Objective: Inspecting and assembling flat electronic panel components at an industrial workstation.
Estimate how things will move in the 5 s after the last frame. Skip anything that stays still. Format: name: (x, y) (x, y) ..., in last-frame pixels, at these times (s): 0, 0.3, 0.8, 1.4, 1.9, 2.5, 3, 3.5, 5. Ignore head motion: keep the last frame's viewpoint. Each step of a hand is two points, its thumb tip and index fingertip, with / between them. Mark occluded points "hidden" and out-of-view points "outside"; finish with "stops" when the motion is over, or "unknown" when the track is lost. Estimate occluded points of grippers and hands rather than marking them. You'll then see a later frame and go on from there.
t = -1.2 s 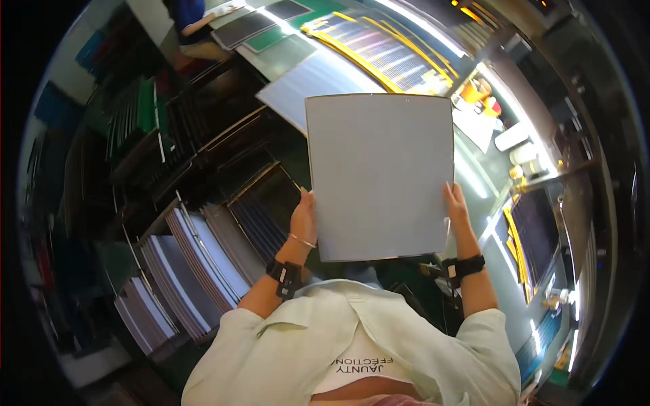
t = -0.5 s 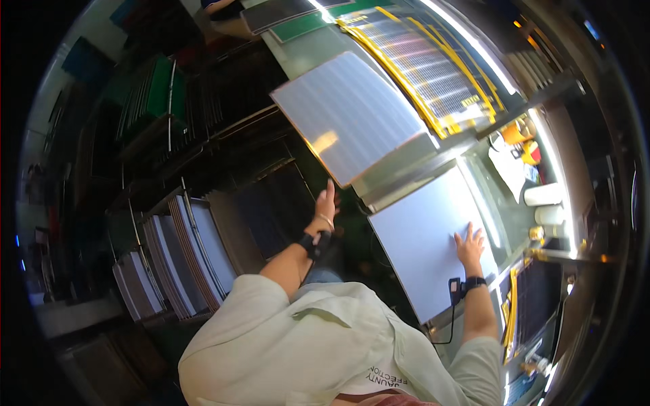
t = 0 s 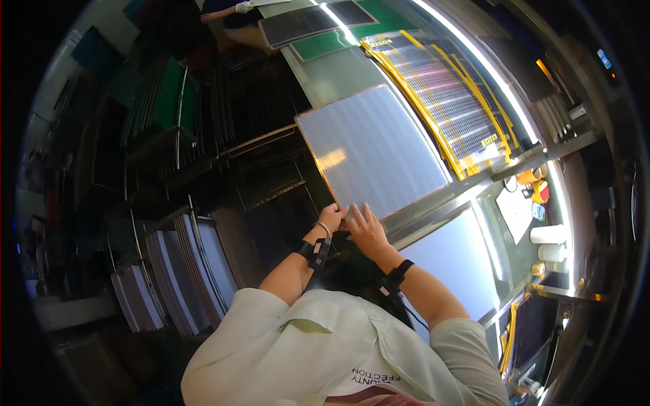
clear film with wavy pattern: (373, 152) (374, 152) (382, 144) (436, 136) (451, 272) (448, 291) (448, 290) (452, 293) (447, 283)
left hand: (347, 205)/(348, 209) (345, 205)/(347, 212) (332, 182)/(331, 181) (376, 177)/(360, 153) (395, 187)/(403, 202) (442, 211)/(440, 211) (445, 212)/(442, 211) (447, 211)/(446, 213) (456, 216)/(452, 210)
right hand: (351, 239)/(353, 219) (352, 235)/(353, 218) (385, 186)/(384, 189) (500, 240)/(511, 232) (430, 333)/(442, 327) (419, 351)/(417, 355) (417, 348)/(414, 352) (417, 350)/(414, 353) (416, 353)/(414, 358)

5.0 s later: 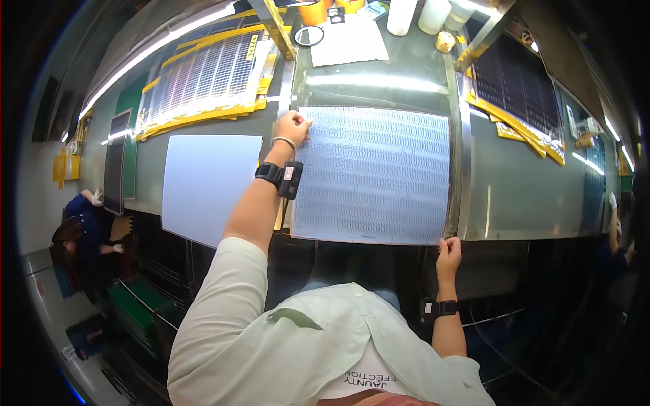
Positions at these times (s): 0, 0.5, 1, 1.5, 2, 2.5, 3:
left hand: (312, 121)/(304, 122) (303, 126)/(300, 107) (301, 125)/(304, 107) (305, 127)/(307, 109) (312, 128)/(300, 108) (312, 127)/(298, 108) (303, 226)/(284, 225)
right hand: (443, 240)/(446, 246) (444, 241)/(447, 246) (443, 241)/(446, 247) (444, 244)/(448, 248) (439, 141)/(448, 123) (439, 136)/(448, 119) (445, 169)/(454, 148)

